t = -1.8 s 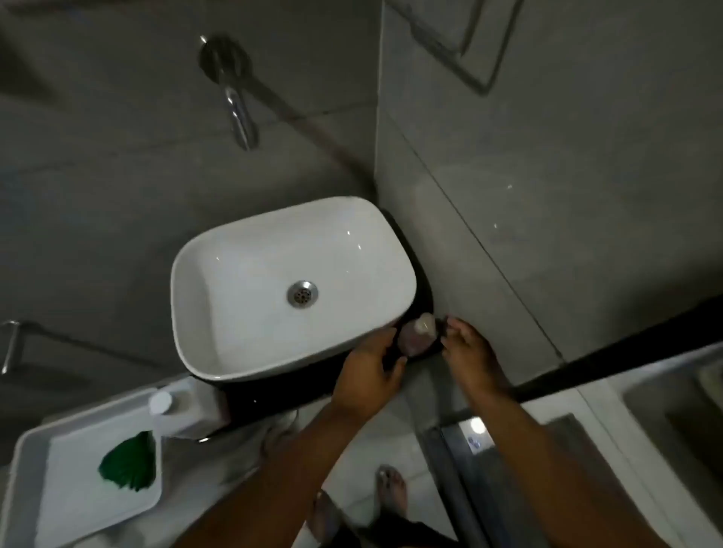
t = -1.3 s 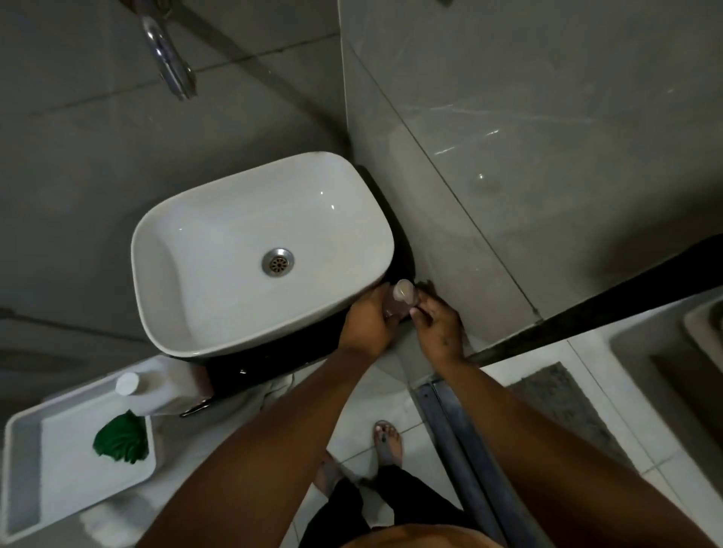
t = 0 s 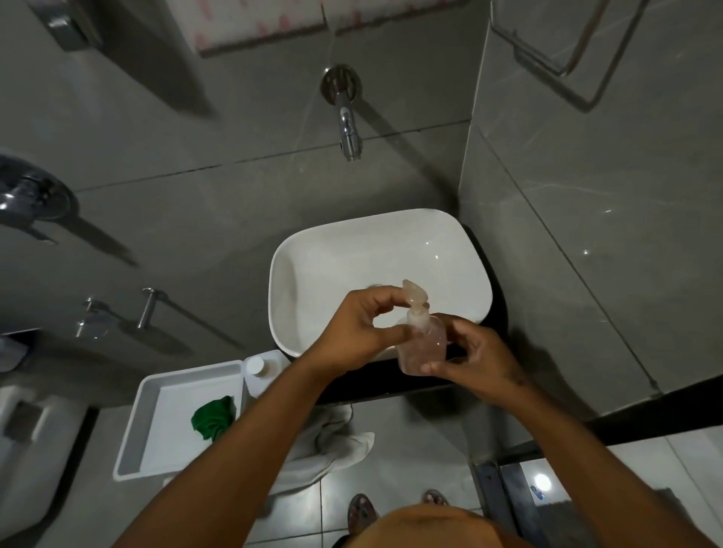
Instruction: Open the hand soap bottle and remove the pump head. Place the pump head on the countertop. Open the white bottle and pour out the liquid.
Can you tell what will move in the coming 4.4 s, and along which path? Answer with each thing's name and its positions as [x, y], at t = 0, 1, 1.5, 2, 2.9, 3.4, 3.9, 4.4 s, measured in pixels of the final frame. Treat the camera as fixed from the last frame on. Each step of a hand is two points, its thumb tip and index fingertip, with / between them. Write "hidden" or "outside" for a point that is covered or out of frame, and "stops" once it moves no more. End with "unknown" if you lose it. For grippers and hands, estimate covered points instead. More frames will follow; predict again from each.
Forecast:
pink hand soap bottle: [421, 348] [454, 359] [463, 366] [460, 361] [479, 366] [484, 350] stops
pump head with tube: [417, 304] [337, 378] [360, 379] [366, 376] stops
left hand: [422, 327]/[422, 299] [346, 380]/[338, 376] [361, 372]/[358, 377] [369, 377]/[369, 379] [450, 388]/[449, 373] [475, 367]/[476, 357] [467, 378]/[468, 375] [310, 435]/[279, 422]
right hand: [419, 367]/[423, 315] [455, 385]/[457, 339] [468, 394]/[464, 347] [467, 390]/[460, 344] [485, 389]/[487, 349] [501, 366]/[502, 330] [504, 381]/[515, 356] [326, 390]/[329, 383]

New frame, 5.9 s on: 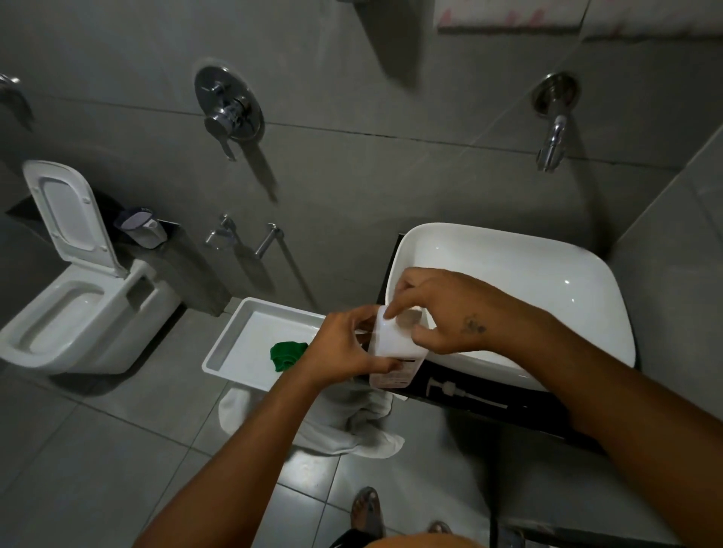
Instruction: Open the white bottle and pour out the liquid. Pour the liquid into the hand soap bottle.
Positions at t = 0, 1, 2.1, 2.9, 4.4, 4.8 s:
pink hand soap bottle: [599, 418] [599, 418] [599, 418] [581, 394] [536, 347] [545, 346]
white plastic bottle: [395, 350] [370, 356] [401, 365] [494, 322] [467, 272] [467, 269]
small white bottle cap: [407, 318] [424, 351] hidden [409, 369] stops
left hand: [396, 364]/[394, 317] [368, 382]/[360, 334] [400, 396]/[401, 343] [493, 355]/[494, 294] [459, 303]/[502, 256] [460, 299]/[505, 254]
right hand: [403, 329]/[380, 309] [423, 363]/[427, 357] [559, 418]/[593, 437] [555, 406]/[611, 370] [511, 369]/[554, 314] [516, 366]/[568, 316]

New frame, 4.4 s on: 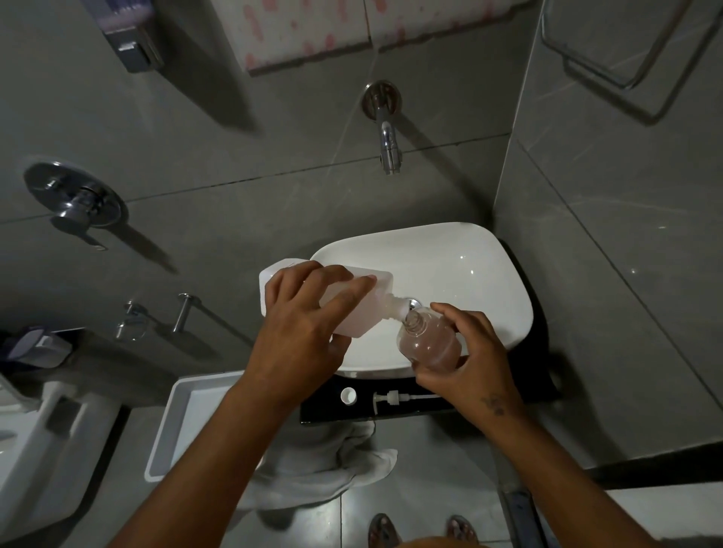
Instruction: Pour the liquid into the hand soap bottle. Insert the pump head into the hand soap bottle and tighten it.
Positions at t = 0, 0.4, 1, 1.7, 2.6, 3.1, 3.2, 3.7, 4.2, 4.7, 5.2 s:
pink hand soap bottle: [429, 341] [432, 340] [436, 339] [434, 342] [435, 342] [438, 342] [438, 342] [447, 348] [443, 363] [449, 368] [480, 380]
white plastic bottle: [337, 298] [337, 296] [336, 293] [330, 293] [340, 297] [355, 307] [361, 313] [285, 371] [265, 392] [272, 390] [300, 382]
left hand: [341, 330]/[357, 275] [340, 326]/[357, 273] [336, 319]/[357, 272] [330, 320]/[351, 274] [337, 323]/[361, 276] [354, 334]/[372, 279] [360, 343]/[373, 282] [314, 389]/[298, 337] [294, 410]/[283, 373] [303, 414]/[275, 384] [390, 407]/[393, 406]
right hand: [411, 373]/[428, 308] [414, 369]/[430, 310] [419, 371]/[436, 309] [418, 373]/[433, 315] [420, 376]/[435, 312] [419, 374]/[437, 312] [418, 373]/[439, 312] [431, 377]/[450, 321] [430, 398]/[442, 341] [437, 401]/[449, 345] [465, 412]/[480, 357]

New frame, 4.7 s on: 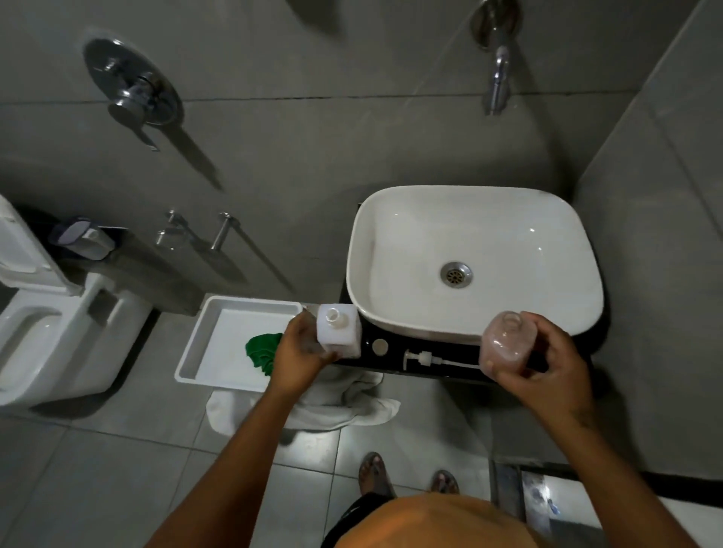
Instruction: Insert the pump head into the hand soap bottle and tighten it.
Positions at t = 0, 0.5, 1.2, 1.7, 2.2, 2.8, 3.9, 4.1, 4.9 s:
pink hand soap bottle: [507, 345] [541, 364] [538, 356] [513, 351] [501, 342] [490, 332] stops
pump head with tube: [426, 358] [430, 359] [444, 308] [488, 298] [501, 304] [504, 287] [498, 305] [493, 299] [503, 290]
white plastic bottle: [339, 330] [376, 329] stops
left hand: [339, 355]/[316, 321] [424, 367]/[427, 367] [441, 319]/[446, 296] [478, 309]/[505, 289] [508, 332]/[526, 302] [512, 322]/[511, 288] [507, 331]/[503, 301] [497, 326]/[501, 301] [513, 323]/[507, 297]
right hand: [486, 374]/[514, 322] [515, 392]/[550, 342] [523, 382]/[554, 330] [499, 376]/[526, 324] [485, 364]/[514, 312] [473, 353]/[506, 299] [471, 359]/[505, 307] [471, 358]/[507, 305] [472, 353]/[511, 302]

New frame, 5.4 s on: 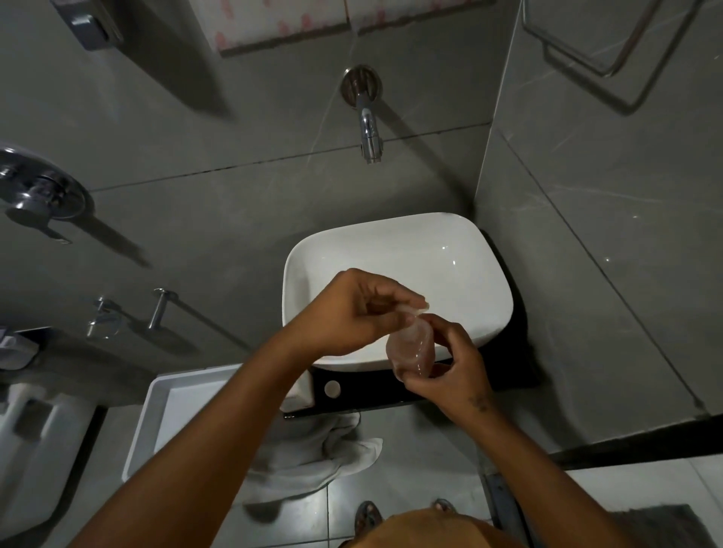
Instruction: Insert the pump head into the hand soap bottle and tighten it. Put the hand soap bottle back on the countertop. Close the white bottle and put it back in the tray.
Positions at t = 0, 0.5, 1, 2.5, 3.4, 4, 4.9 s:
pink hand soap bottle: [411, 349] [412, 354] [470, 351] [507, 362] stops
pump head with tube: [408, 313] [412, 321] [466, 317] [525, 349] stops
white plastic bottle: [299, 393] [299, 393] [299, 393] [299, 393] [201, 375] [202, 390] [282, 398]
small white bottle cap: [332, 389] [332, 389] [332, 389] [332, 389] [324, 402] [327, 377] [341, 348]
left hand: [406, 315]/[417, 299] [410, 330]/[422, 305] [448, 369]/[468, 350] [458, 397]/[455, 399] [288, 407]/[275, 369] [296, 419]/[281, 375] [341, 396]/[324, 347]
right hand: [397, 372]/[419, 318] [396, 376]/[421, 321] [487, 346]/[491, 329] [499, 396]/[499, 388] [322, 397]/[334, 389] [328, 376]/[324, 368] [340, 354]/[337, 343]

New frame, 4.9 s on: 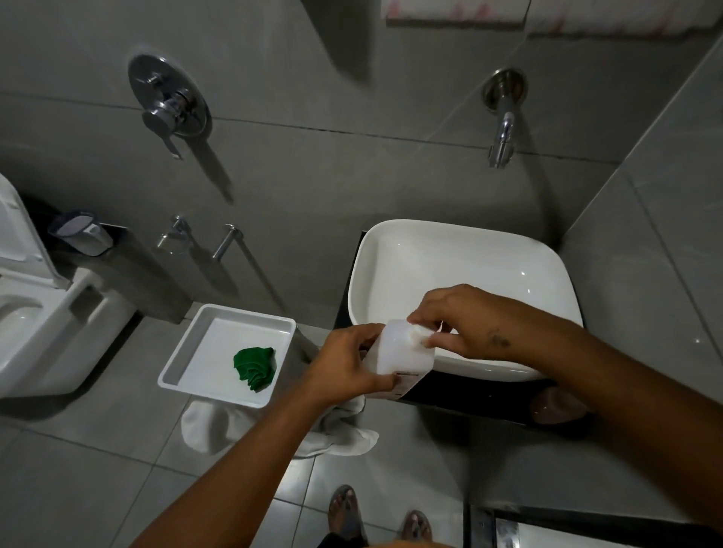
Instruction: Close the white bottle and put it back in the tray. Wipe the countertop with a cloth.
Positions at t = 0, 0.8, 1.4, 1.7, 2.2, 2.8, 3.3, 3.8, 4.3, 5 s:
white plastic bottle: [400, 358] [403, 343] [416, 344] [423, 347] [406, 352] [200, 341] [187, 354] stops
small white bottle cap: [420, 334] [423, 311] [444, 311] [453, 315] [419, 323] [184, 323] [168, 341] stops
green cloth: [254, 367] [254, 367] [254, 367] [254, 367] [254, 367] [254, 367] [254, 367] [243, 359] [243, 360] [488, 413]
left hand: [401, 378]/[396, 328] [402, 363]/[394, 309] [416, 363]/[407, 314] [423, 366]/[415, 316] [397, 373]/[389, 319] [191, 361]/[186, 335] [175, 367]/[170, 351] [229, 394]/[223, 380] [221, 390]/[211, 369] [455, 348]/[448, 306]
right hand: [420, 338]/[417, 328] [423, 328]/[421, 295] [430, 325]/[431, 290] [442, 328]/[459, 309] [433, 309]/[411, 324] [214, 330]/[207, 327] [195, 346]/[194, 342] [235, 374]/[245, 351] [252, 372]/[242, 349] [488, 438]/[497, 410]

